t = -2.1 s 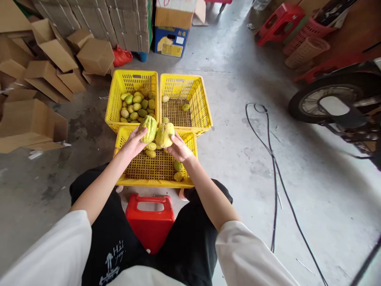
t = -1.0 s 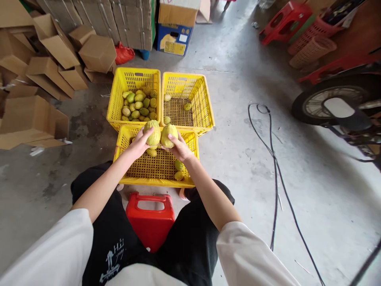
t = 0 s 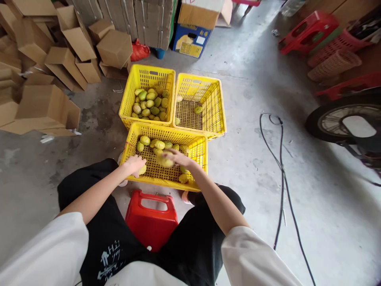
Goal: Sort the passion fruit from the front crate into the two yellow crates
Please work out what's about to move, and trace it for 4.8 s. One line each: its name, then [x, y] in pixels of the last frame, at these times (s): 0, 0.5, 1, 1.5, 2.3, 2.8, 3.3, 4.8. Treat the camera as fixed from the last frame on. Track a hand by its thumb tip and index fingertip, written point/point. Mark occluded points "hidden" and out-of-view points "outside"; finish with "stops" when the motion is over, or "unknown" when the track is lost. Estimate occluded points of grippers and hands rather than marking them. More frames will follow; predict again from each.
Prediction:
oblong wrinkled yellow-green passion fruit: [141, 168] [147, 178] [180, 118] [186, 118] [195, 117] stops
yellow-green passion fruit: [163, 119] [153, 94] [152, 104] stops
left hand: [135, 176]/[144, 165] [161, 184]/[157, 177] [185, 148]/[187, 146] [167, 168]/[167, 165] [164, 175]/[166, 174] [167, 182]/[171, 181] [174, 180]/[177, 177] [173, 183]/[176, 181]

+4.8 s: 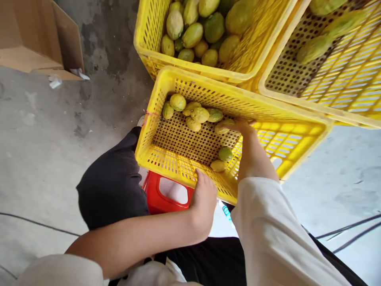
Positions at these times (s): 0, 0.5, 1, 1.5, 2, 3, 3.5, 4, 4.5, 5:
plump wrinkled yellow passion fruit: hidden hidden [214, 141] [214, 140] [213, 146] [209, 182] [186, 179] [191, 172] [190, 169] [190, 164]
blotchy wrinkled yellow passion fruit: hidden hidden hidden hidden hidden outside outside [228, 252] [231, 257] [226, 247]
left hand: [205, 188]/[209, 179] [205, 181]/[207, 171] [205, 181]/[208, 173] [207, 181]/[208, 171] [205, 154]/[218, 140] [239, 241]/[236, 191] [201, 206]/[197, 189] [205, 213]/[205, 184] [202, 201]/[208, 179] [202, 204]/[206, 162]

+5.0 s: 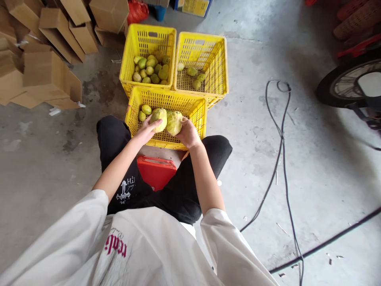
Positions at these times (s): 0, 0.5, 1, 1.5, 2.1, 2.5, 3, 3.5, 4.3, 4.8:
left hand: [162, 117]/[161, 106] [162, 117]/[162, 108] [163, 118]/[160, 106] [160, 114]/[163, 108] [159, 115]/[158, 108] [161, 117]/[162, 111] [158, 116]/[161, 114] [161, 116]/[160, 111] stops
right hand: [178, 117]/[175, 115] [174, 118]/[175, 113] [178, 118]/[177, 114] [176, 118]/[177, 116] [177, 118]/[176, 115] [178, 118]/[180, 116] [171, 120]/[173, 117] [176, 120]/[175, 120] [179, 116]/[177, 118] [176, 116]/[174, 117]

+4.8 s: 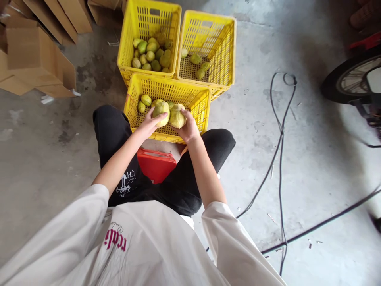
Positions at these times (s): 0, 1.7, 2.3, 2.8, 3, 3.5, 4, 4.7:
left hand: [167, 111]/[165, 103] [167, 106]/[165, 99] [156, 107]/[159, 102] [164, 106]/[160, 97] [163, 105]/[160, 98] [157, 108]/[162, 103] [164, 107]/[164, 101] [160, 107]/[159, 98]

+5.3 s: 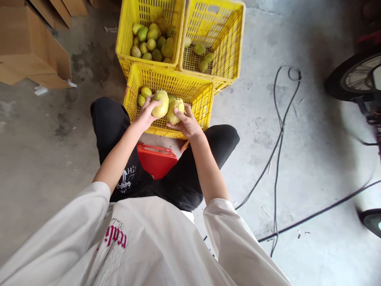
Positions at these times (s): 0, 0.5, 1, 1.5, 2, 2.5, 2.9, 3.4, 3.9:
left hand: [160, 100]/[158, 90] [164, 98]/[161, 91] [167, 101]/[161, 89] [168, 98]/[157, 84] [166, 99]/[160, 91] [164, 97]/[159, 91] [163, 97]/[157, 90] [161, 97]/[155, 89] [157, 102]/[157, 93]
right hand: [172, 108]/[177, 105] [173, 112]/[176, 103] [171, 109]/[176, 102] [170, 111]/[176, 102] [171, 114]/[176, 100] [168, 112]/[170, 98] [166, 113]/[172, 95] [163, 114]/[171, 94] [168, 107]/[171, 96]

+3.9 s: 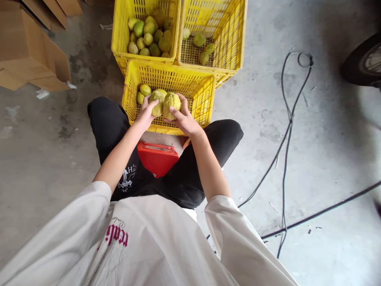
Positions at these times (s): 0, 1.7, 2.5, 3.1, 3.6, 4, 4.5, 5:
plump wrinkled yellow passion fruit: [156, 104] [145, 5] [159, 26] stops
blotchy wrinkled yellow passion fruit: [171, 106] [187, 54] stops
smooth yellow passion fruit: hidden hidden hidden [184, 133] [182, 119] [184, 126] [175, 118] [172, 101]
round green passion fruit: hidden hidden [188, 116] [188, 116] [188, 111] [187, 114] [182, 109] [187, 94]
left hand: [155, 100]/[155, 90] [130, 17]/[134, 5] [153, 123]/[152, 127] [153, 130]/[153, 132] [153, 130]/[153, 133] [154, 131]/[153, 134] [157, 122]/[155, 121] [176, 95]/[175, 98]
right hand: [165, 105]/[169, 92] [186, 113]/[182, 115] [181, 130]/[183, 128] [183, 137]/[183, 130] [177, 120]/[183, 115] [181, 129]/[184, 122] [172, 123]/[176, 116] [177, 110]/[174, 94]

